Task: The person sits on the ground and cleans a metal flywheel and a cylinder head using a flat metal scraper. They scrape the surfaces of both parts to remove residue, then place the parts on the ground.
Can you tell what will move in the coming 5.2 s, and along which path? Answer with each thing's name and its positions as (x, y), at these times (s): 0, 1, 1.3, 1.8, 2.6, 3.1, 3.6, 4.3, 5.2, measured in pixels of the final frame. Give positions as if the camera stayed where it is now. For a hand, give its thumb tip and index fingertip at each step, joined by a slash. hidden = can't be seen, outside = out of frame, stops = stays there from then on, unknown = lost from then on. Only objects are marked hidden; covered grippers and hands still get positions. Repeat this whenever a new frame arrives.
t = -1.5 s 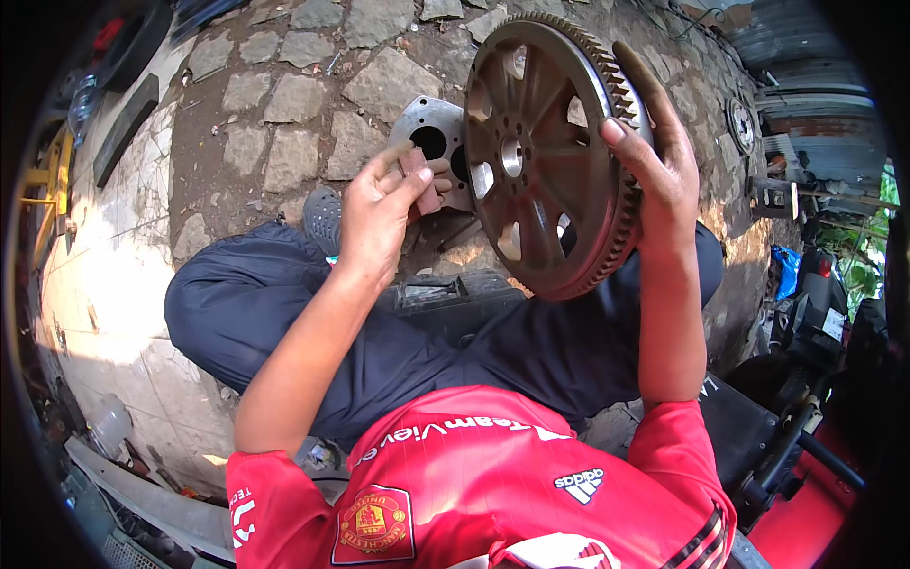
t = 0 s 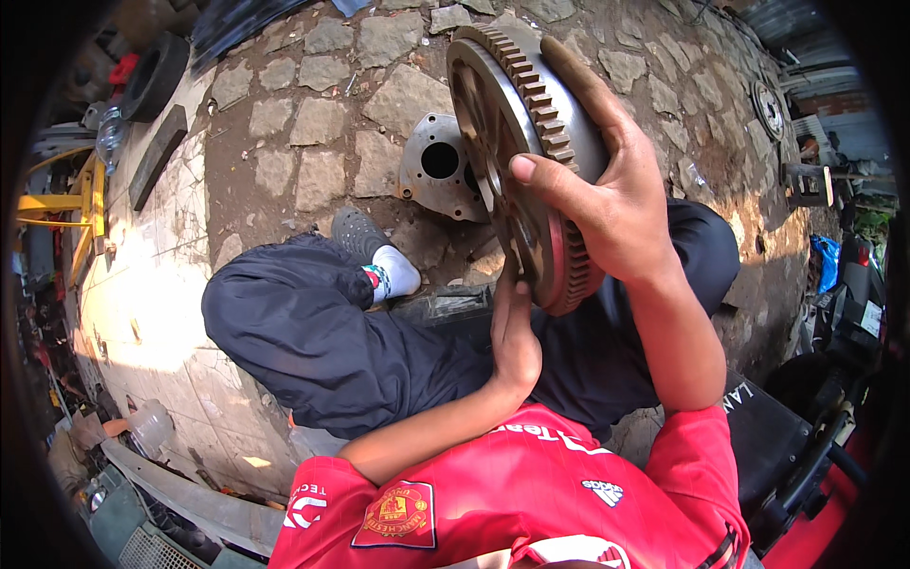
toothed metal flywheel: (526, 168) (569, 177) (567, 192) (569, 190) (570, 196) (566, 179) (569, 166) (551, 175) (551, 186)
small brown sandpaper piece: hidden (449, 89) (549, 96) (595, 111) (471, 122) (566, 49) (602, 73) (553, 59) (582, 68)
left hand: (517, 284)/(512, 252) (441, 86)/(447, 71) (543, 98)/(543, 87) (581, 122)/(599, 99) (470, 122)/(473, 137) (562, 62)/(561, 38) (577, 92)/(590, 70) (539, 76)/(554, 58) (549, 76)/(567, 71)
right hand: (516, 161)/(553, 52) (652, 171)/(667, 113) (667, 190)/(675, 142) (659, 179)/(669, 130) (664, 199)/(668, 158) (639, 168)/(654, 125) (619, 156)/(635, 104) (621, 160)/(644, 110) (626, 163)/(646, 115)

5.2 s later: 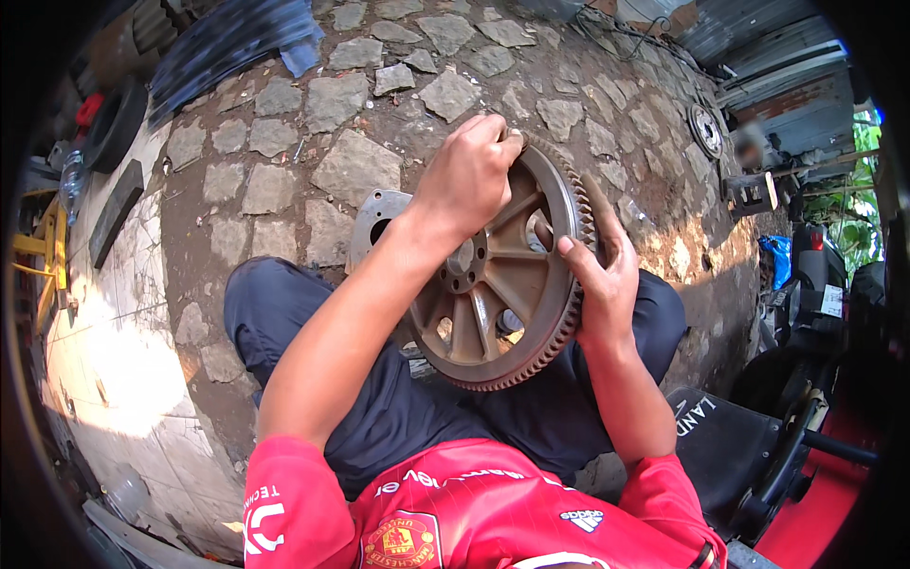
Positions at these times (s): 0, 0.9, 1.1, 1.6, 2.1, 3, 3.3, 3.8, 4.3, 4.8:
small brown sandpaper piece: (518, 137) (463, 145) (464, 152) (419, 186) (429, 178) (433, 162) stops
left hand: (486, 148)/(503, 140) (443, 165)/(451, 157) (436, 171)/(452, 156) (408, 210)/(410, 198) (419, 197)/(426, 182) (440, 158)/(439, 148) (450, 172)/(449, 156) (451, 163)/(448, 152) (451, 161)/(447, 148) (448, 166)/(445, 155)

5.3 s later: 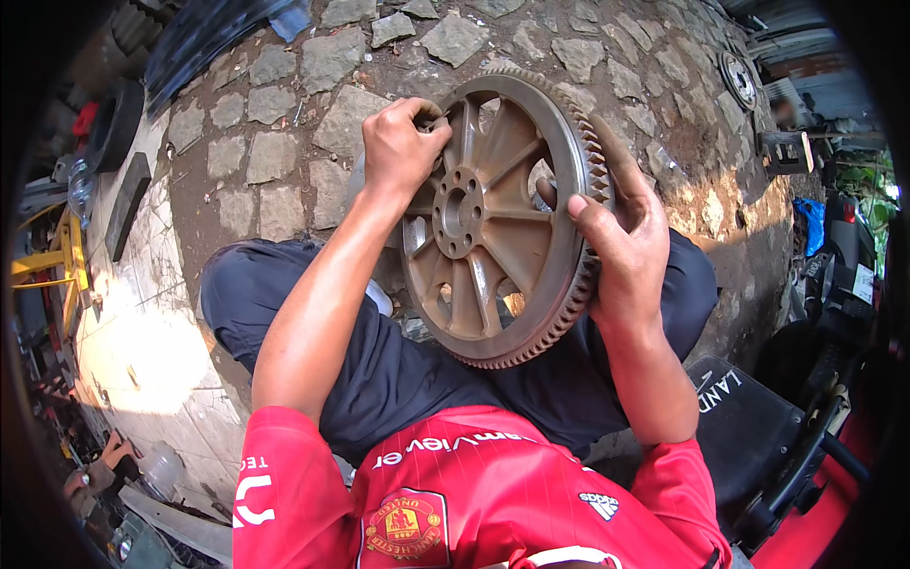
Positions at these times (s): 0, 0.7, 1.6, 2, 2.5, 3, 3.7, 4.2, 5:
small brown sandpaper piece: (429, 122) (436, 124) (445, 115) (438, 132) (438, 132) (448, 128) (431, 141) (420, 136) (337, 148)
left hand: (445, 117)/(437, 105) (451, 115)/(442, 106) (454, 112)/(447, 103) (454, 116)/(445, 110) (452, 120)/(442, 111) (452, 111)/(445, 105) (446, 122)/(441, 122) (435, 126)/(421, 123) (351, 116)/(340, 115)
right hand: (574, 196)/(594, 123) (579, 196)/(598, 126) (581, 199)/(597, 132) (580, 198)/(594, 132) (579, 194)/(593, 124) (574, 197)/(589, 126) (570, 197)/(587, 119) (569, 192)/(584, 117) (560, 195)/(577, 116)

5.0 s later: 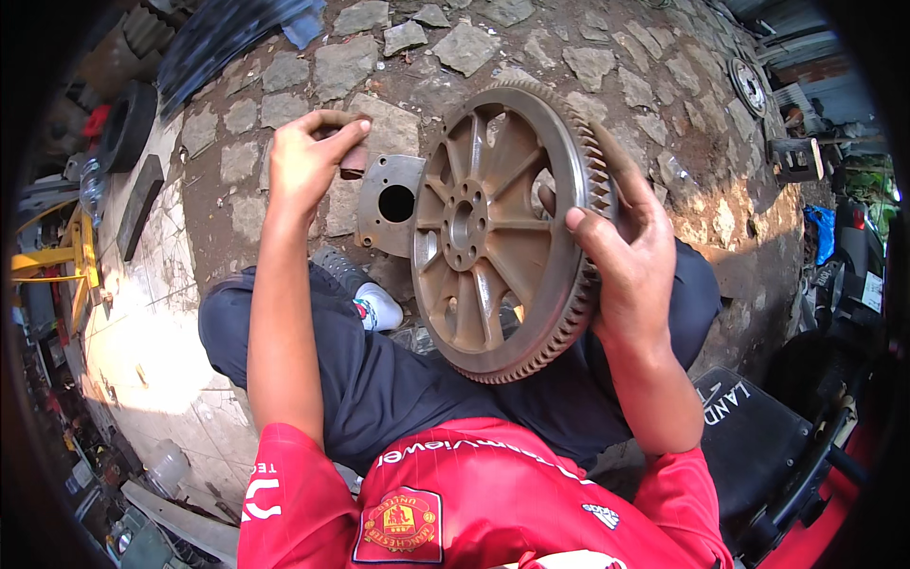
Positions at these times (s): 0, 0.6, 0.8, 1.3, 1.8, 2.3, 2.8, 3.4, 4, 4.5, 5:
toothed metal flywheel: (503, 230) (488, 211) (490, 209) (497, 210) (491, 209) (460, 200) (432, 194) (453, 198) (446, 206) (455, 213) (451, 222)
small brown sandpaper piece: (353, 156) (410, 141) (426, 137) (419, 133) (394, 128) (361, 161) (389, 146) (382, 155) (393, 146) (390, 139) (409, 139)
left hand: (367, 125)/(356, 124) (427, 143)/(419, 137) (440, 138)/(432, 126) (435, 134)/(425, 127) (412, 128)/(402, 125) (376, 158)/(369, 160) (404, 148)/(393, 139) (386, 161)/(377, 152) (408, 143)/(401, 139) (411, 133)/(401, 131) (416, 140)/(411, 131)
right hand: (573, 209)/(591, 130) (551, 201)/(580, 118) (534, 201)/(564, 108) (528, 211)/(556, 107) (510, 205)/(529, 98) (506, 221)/(538, 107) (471, 275)/(498, 115) (496, 241)/(507, 108) (487, 230)/(506, 103) (514, 210)/(517, 97) (505, 205)/(512, 93)

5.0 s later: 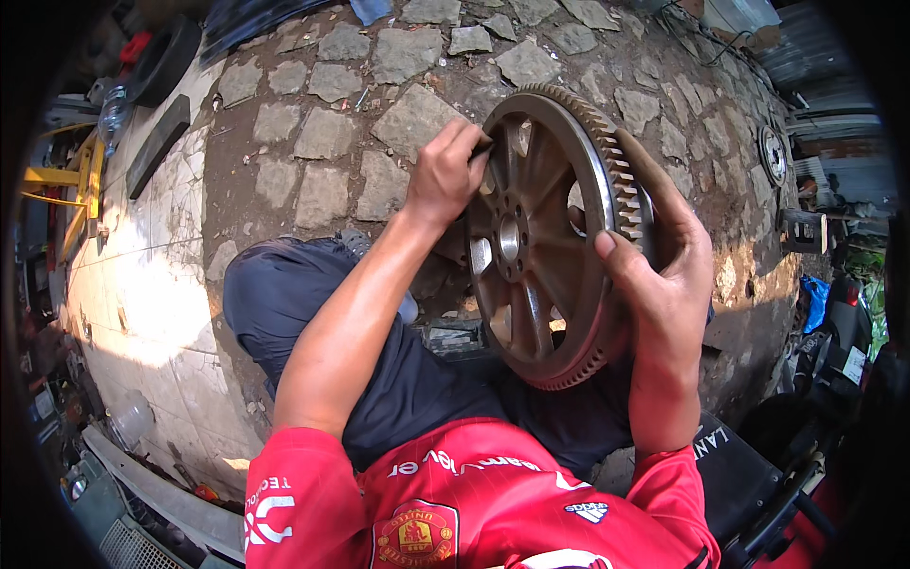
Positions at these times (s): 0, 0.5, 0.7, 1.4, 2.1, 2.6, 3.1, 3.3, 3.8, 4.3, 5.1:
toothed metal flywheel: (549, 236) (556, 241) (556, 245) (558, 250) (560, 249) (550, 257) (522, 274) (523, 269) (539, 258) (553, 253) (549, 252)
small brown sandpaper piece: (482, 144) (492, 126) (488, 121) (473, 134) (476, 164) (453, 165) (439, 162) (443, 162) (469, 168) (470, 153) (464, 169)
left hand: (488, 146)/(487, 137) (495, 136)/(488, 118) (497, 133)/(485, 115) (475, 141)/(459, 128) (480, 168)/(471, 152) (475, 176)/(457, 170) (462, 165)/(438, 159) (463, 166)/(436, 157) (479, 169)/(455, 153) (480, 156)/(465, 146) (474, 173)/(448, 174)
right hand: (608, 234)/(623, 138) (614, 234)/(635, 139) (615, 242)/(634, 146) (622, 239)/(638, 149) (626, 239)/(642, 150) (581, 270)/(601, 155) (536, 292)/(554, 164) (536, 283)/(555, 162) (591, 254)/(612, 150) (617, 243)/(636, 156) (601, 263)/(619, 157)

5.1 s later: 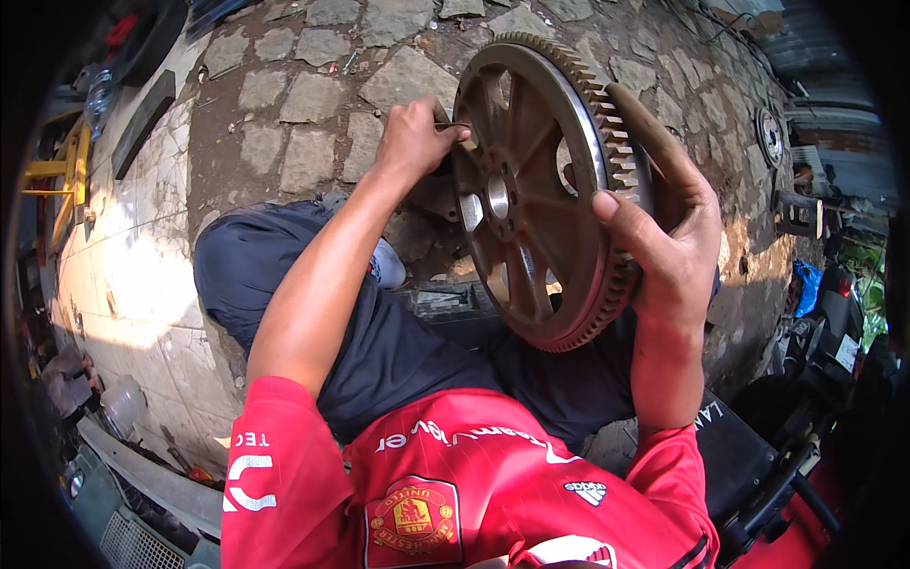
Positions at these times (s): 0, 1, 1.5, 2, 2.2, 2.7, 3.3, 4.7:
toothed metal flywheel: (540, 192) (545, 196) (531, 188) (514, 194) (499, 193) (487, 199) (494, 199) (567, 210)
small brown sandpaper piece: (451, 127) (446, 145) hidden hidden hidden hidden hidden hidden
left hand: (462, 131)/(434, 131) (444, 169)/(468, 147) (439, 159)/(473, 144) (437, 165)/(467, 152) (446, 164)/(470, 147) (450, 170)/(470, 151) (448, 172)/(459, 152) (422, 135)/(412, 146)
right hand: (599, 201)/(614, 97) (612, 207)/(626, 104) (604, 195)/(617, 97) (560, 219)/(586, 105) (534, 221)/(557, 99) (523, 217)/(553, 97) (536, 230)/(560, 107) (686, 190)/(683, 154)

